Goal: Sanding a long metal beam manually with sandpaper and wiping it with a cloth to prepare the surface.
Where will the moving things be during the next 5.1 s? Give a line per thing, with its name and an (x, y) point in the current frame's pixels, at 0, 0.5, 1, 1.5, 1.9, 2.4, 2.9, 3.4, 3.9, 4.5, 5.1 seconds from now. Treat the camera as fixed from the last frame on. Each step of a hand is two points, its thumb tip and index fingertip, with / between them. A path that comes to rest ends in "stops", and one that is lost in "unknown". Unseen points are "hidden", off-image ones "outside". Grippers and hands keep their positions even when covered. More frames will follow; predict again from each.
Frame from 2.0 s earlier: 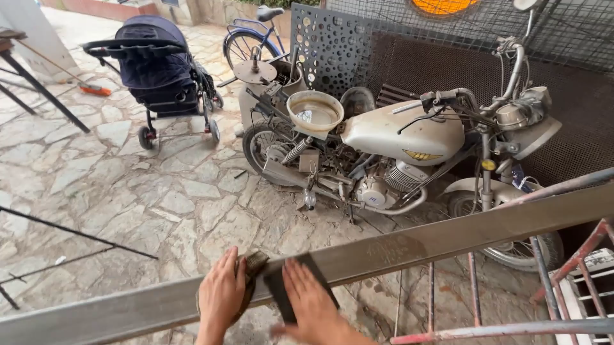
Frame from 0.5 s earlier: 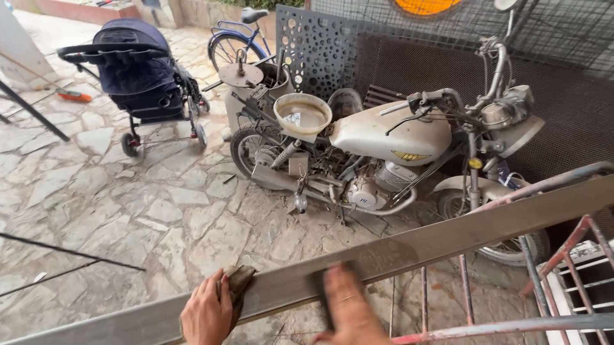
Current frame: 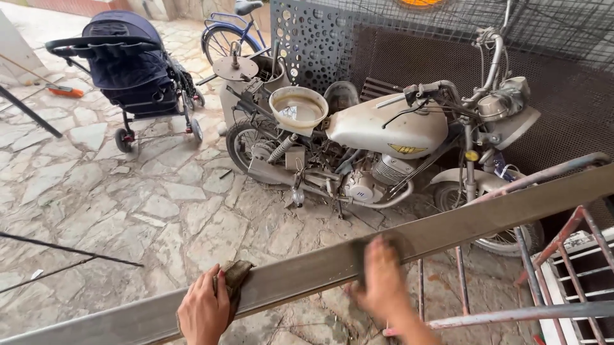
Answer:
black sandpaper sheet: (376, 259) (386, 247) (320, 259) (221, 334) (178, 334) (228, 329) (287, 291) (232, 293) (208, 326) (248, 267) (263, 283)
olive-brown cloth: (232, 283) (232, 281) (229, 281) (145, 314) (141, 326) (144, 322) (144, 320) (142, 322) (144, 318) stops
left hand: (222, 275)/(218, 266) (222, 274)/(218, 265) (231, 277)/(220, 267) (145, 281)/(142, 291) (157, 283)/(140, 299) (157, 284)/(142, 299) (156, 284)/(142, 300) (156, 286)/(139, 303) (155, 284)/(139, 302) (153, 282)/(142, 291) (152, 282)/(141, 300)
right hand: (340, 280)/(371, 239) (351, 262)/(380, 227) (289, 286)/(313, 236) outside/(201, 318) outside/(156, 316) outside/(216, 303) (248, 322)/(281, 261) (189, 337)/(222, 269) outside/(203, 300) (214, 280)/(242, 236) (224, 303)/(254, 257)

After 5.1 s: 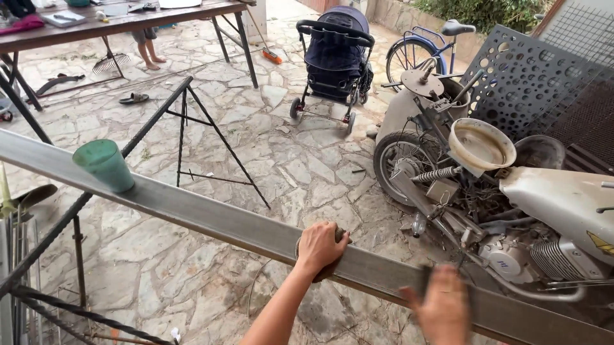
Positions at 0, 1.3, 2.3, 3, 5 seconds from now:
black sandpaper sheet: (446, 292) (465, 286) (568, 327) (395, 282) hidden
olive-brown cloth: (329, 253) (330, 254) (330, 256) (335, 253) (280, 245)
left hand: (347, 233)/(332, 241) (345, 232)/(331, 242) (341, 232)/(330, 242) (338, 250)/(342, 234) (120, 203)/(45, 204)
right hand: (405, 286)/(440, 265) (424, 276)/(456, 253) (527, 303)/(570, 297) (347, 287)/(390, 255) unknown

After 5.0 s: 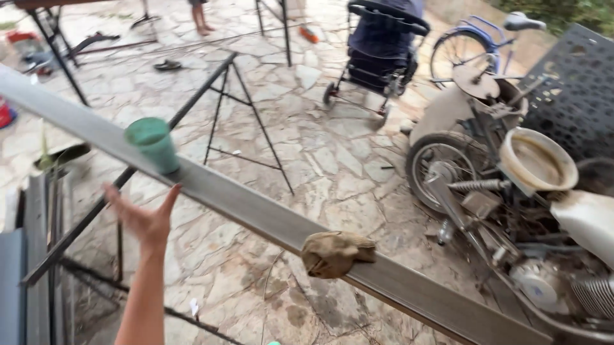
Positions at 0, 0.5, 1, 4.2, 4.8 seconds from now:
black sandpaper sheet: hidden hidden hidden outside (526, 331)
green plastic cup: (153, 146) (157, 145) (193, 149) hidden hidden
left hand: (177, 189)/(107, 184) (177, 143)/(120, 132) (213, 161)/(170, 138) unknown

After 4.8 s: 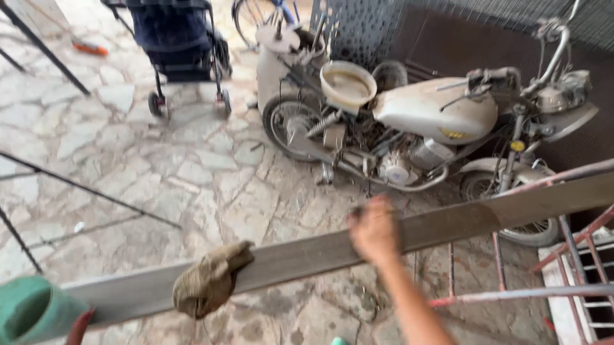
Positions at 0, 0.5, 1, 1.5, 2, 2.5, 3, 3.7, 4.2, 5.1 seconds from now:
black sandpaper sheet: (377, 226) (398, 233) (382, 249) (350, 247) (349, 247) (396, 232) (378, 249) (429, 228) (378, 228) (345, 253)
olive-brown cloth: (209, 279) (209, 279) (227, 268) (225, 268) (229, 267) (226, 273) (227, 269) (225, 269) (228, 269) (229, 271)
right hand: (351, 215)/(370, 196) (377, 204)/(398, 200) (352, 269)/(374, 226) (313, 280)/(339, 227) (325, 274)/(330, 233) (386, 255)/(384, 212) (354, 290)/(364, 240) (398, 244)/(416, 204) (340, 252)/(369, 202) (307, 285)/(332, 234)

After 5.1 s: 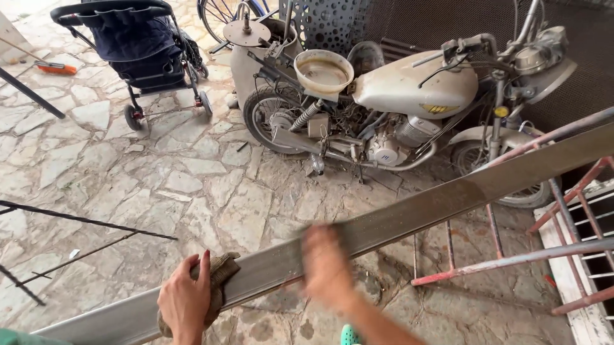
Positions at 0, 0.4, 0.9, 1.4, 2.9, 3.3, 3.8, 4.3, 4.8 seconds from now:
black sandpaper sheet: (323, 251) (322, 254) (317, 252) (385, 242) (298, 268) (292, 273) (286, 269) (334, 233) (325, 254)
right hand: (288, 289)/(309, 233) (270, 294)/(311, 234) (272, 297)/(302, 231) (343, 254)/(372, 220) (267, 318)/(283, 256) (268, 317)/(274, 256) (260, 330)/(265, 255) (277, 263)/(308, 210) (277, 294)/(299, 230)

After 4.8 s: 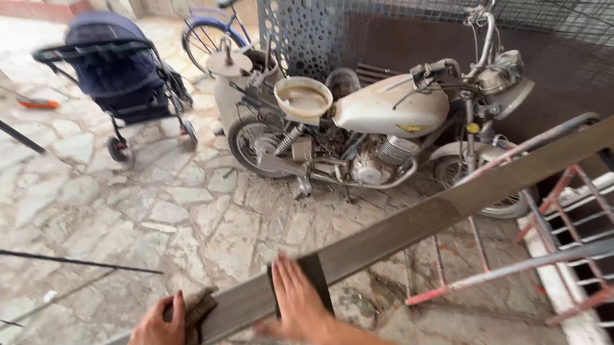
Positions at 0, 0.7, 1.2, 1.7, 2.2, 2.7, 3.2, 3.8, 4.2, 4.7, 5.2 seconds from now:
black sandpaper sheet: (301, 285) (356, 240) (304, 270) (296, 266) (303, 278) (314, 258) (332, 242) (301, 275) (296, 285) (336, 269) (370, 237)
right hand: (254, 331)/(273, 263) (301, 254)/(336, 213) (257, 303)/(279, 246) (262, 286)/(277, 242) (265, 308)/(286, 251) (274, 279)/(294, 235) (290, 244)/(317, 209) (260, 303)/(277, 248) (253, 306)/(271, 254) (327, 262)/(320, 236) (335, 231)/(366, 205)

